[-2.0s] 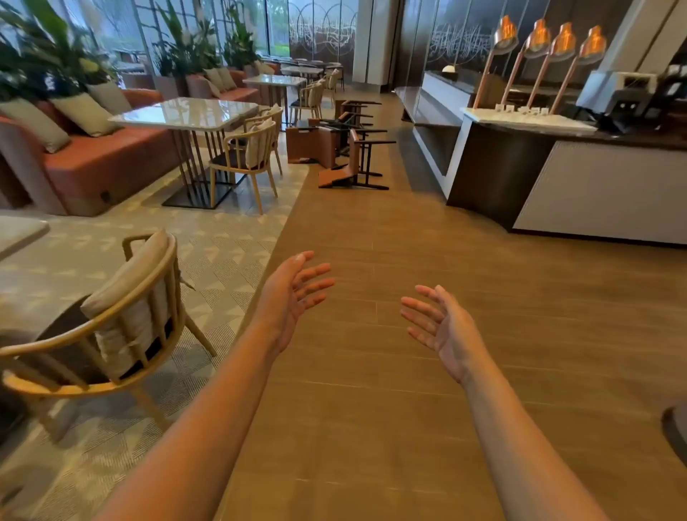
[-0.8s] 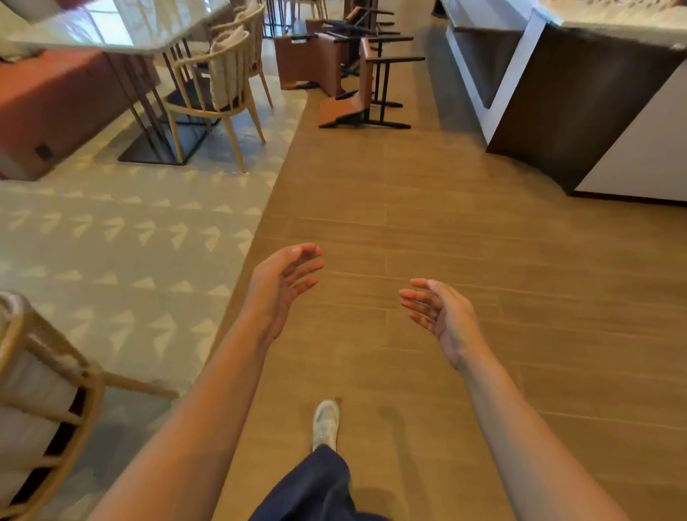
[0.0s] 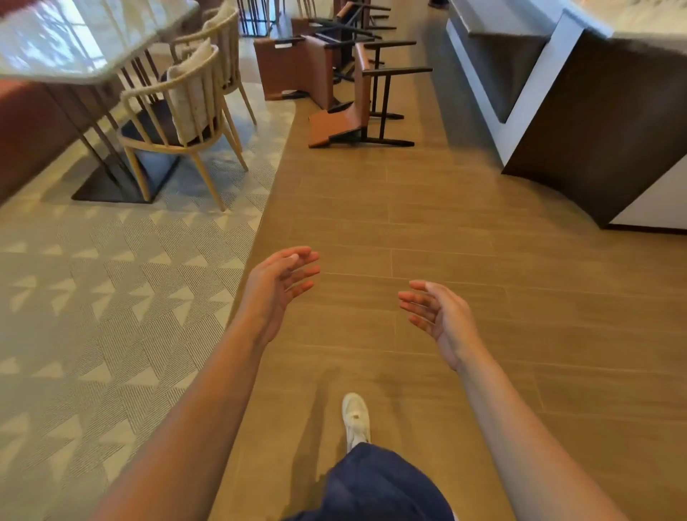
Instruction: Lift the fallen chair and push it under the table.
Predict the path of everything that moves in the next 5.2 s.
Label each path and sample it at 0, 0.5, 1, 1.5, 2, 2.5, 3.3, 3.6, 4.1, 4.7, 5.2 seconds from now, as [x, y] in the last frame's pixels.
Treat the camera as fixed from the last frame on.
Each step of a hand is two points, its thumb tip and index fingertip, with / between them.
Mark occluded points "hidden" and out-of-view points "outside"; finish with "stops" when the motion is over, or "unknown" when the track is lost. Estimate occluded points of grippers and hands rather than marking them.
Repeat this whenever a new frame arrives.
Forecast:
orange leather chair with black frame: [360, 105] [360, 105] [360, 105] [360, 105] [360, 105] [360, 105] [360, 105] [360, 105] [360, 105] [359, 123] [361, 123]
left hand: [296, 258]/[311, 250] [297, 137]/[306, 133] [287, 70]/[293, 69] [288, 41]/[293, 42] [274, 20]/[281, 23] [267, 8]/[272, 12] [284, 34]/[289, 35] [290, 64]/[294, 65] [302, 108]/[304, 109] [308, 126]/[310, 126] [310, 127]/[311, 125]
right hand: [425, 285]/[409, 285] [391, 160]/[380, 160] [351, 93]/[343, 94] [341, 68]/[334, 68] [320, 41]/[315, 43] [304, 29]/[299, 31] [313, 39]/[312, 39] [311, 66]/[312, 65] [308, 115]/[311, 112] [309, 132]/[310, 125] [309, 133]/[311, 127]

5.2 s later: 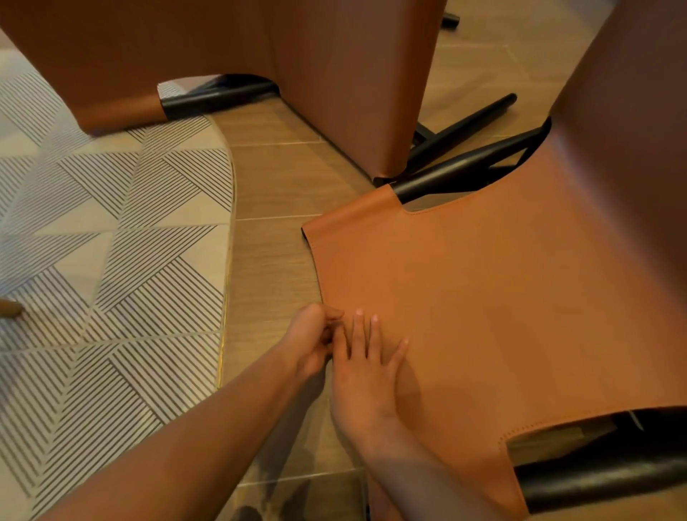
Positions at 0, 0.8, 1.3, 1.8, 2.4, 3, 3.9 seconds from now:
orange leather chair with black frame: [585, 252] outside hidden hidden hidden hidden outside
left hand: [341, 320]/[346, 315] [431, 329]/[471, 304] unknown
right hand: [340, 362]/[341, 314] [438, 413]/[398, 320] unknown

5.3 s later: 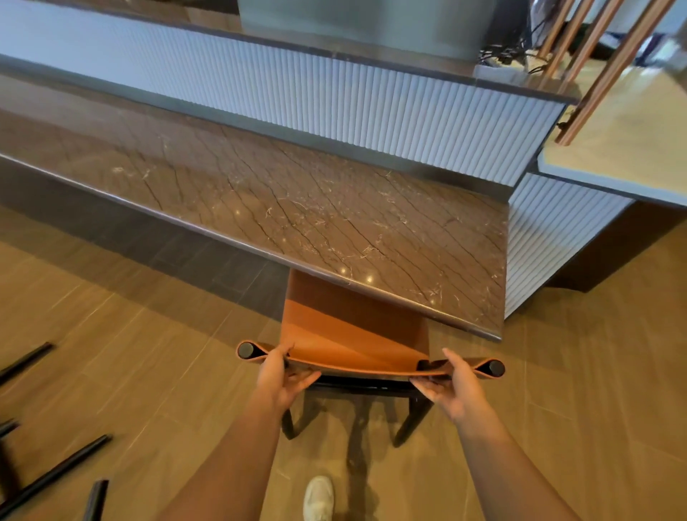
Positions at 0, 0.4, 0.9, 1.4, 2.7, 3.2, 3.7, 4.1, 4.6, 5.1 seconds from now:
orange leather chair with black frame: [356, 344] [352, 341] [352, 327] [351, 325] outside stops
left hand: [298, 345]/[300, 348] [293, 343]/[291, 332] [285, 293]/[286, 286] [281, 285]/[280, 284] outside unknown
right hand: [436, 352]/[431, 357] [428, 369]/[437, 360] [405, 341]/[404, 340] [406, 335]/[404, 338] outside unknown

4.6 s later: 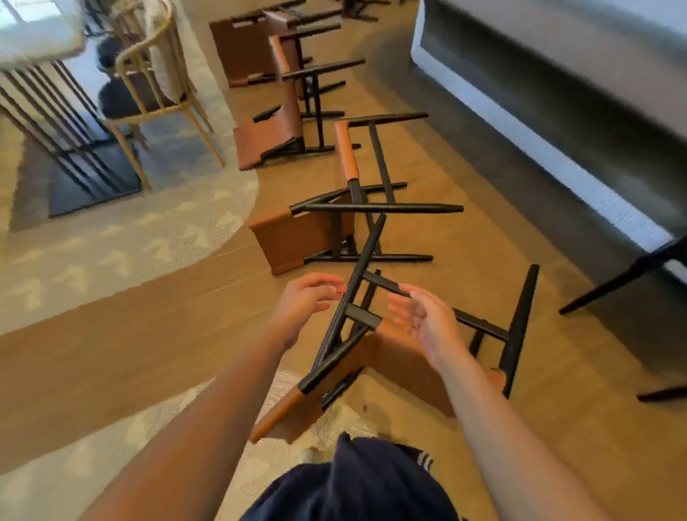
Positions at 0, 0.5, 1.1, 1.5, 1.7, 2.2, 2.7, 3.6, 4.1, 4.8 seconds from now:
orange leather chair with black frame: [386, 354] [386, 354] [386, 354] [386, 354] [386, 354] [386, 354] [384, 341] [382, 343] [415, 335] [448, 320]
left hand: [333, 288]/[344, 282] [347, 269]/[356, 265] [295, 315]/[303, 317] [256, 372]/[265, 372] [246, 386]/[255, 384] [259, 412]/[261, 405] [266, 434]/[267, 425] [272, 429]/[270, 422] [340, 410]/[339, 395] [455, 308]/[442, 307]
right hand: [411, 292]/[396, 288] [425, 295]/[412, 288] [344, 350]/[343, 339] [295, 454]/[297, 438] [267, 473]/[272, 456] [250, 473]/[256, 463] [256, 434]/[260, 433] [256, 434]/[259, 433] [325, 441]/[330, 422] [443, 383]/[443, 378]

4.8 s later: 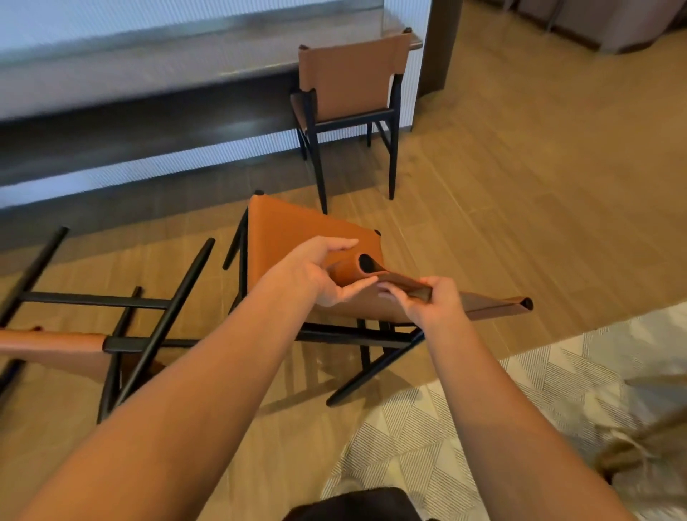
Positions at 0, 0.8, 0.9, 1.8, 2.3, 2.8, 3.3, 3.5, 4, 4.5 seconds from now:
orange leather chair with black frame: [327, 285] [309, 296] [308, 301] [303, 331] [306, 330] [304, 324] [287, 297] [283, 288] [268, 258] [263, 252]
left hand: [368, 248]/[349, 267] [294, 307]/[301, 321] [293, 318]/[301, 336] [255, 413]/[263, 418] [258, 372]/[269, 376] [285, 356]/[282, 355] [235, 282]/[230, 281] [206, 239]/[211, 256] [164, 200]/[168, 197] [157, 185]/[161, 183]
right hand: [409, 290]/[397, 293] [344, 295]/[341, 280] [340, 303]/[337, 289] [295, 362]/[305, 336] [345, 317]/[343, 326] [352, 303]/[352, 300] [307, 239]/[309, 237] [283, 211]/[290, 212] [239, 165]/[247, 167] [228, 140]/[248, 153]

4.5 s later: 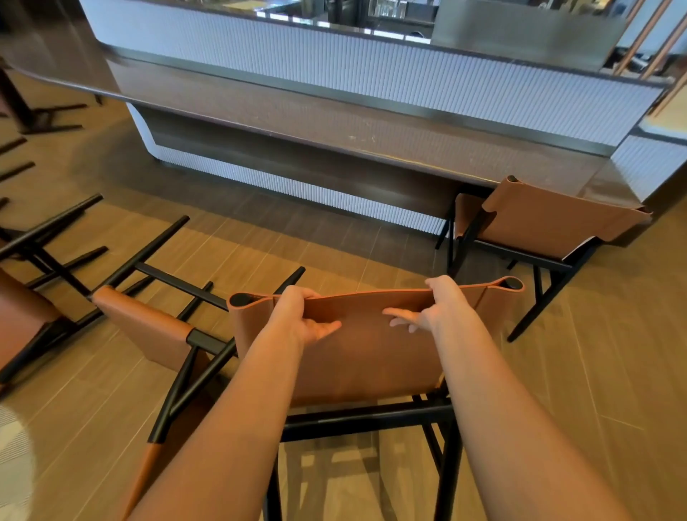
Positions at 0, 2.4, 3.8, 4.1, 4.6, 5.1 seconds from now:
orange leather chair with black frame: [363, 360] [404, 139] [394, 163] stops
left hand: [323, 304]/[327, 300] [385, 115]/[385, 112] [371, 160]/[372, 163] [374, 162]/[374, 164] [375, 159]/[376, 156] [376, 158]/[375, 158]
right hand: [413, 286]/[422, 297] [432, 127]/[434, 128] [420, 173]/[424, 176] [421, 175]/[425, 178] [422, 170]/[423, 174] [420, 166]/[421, 165]

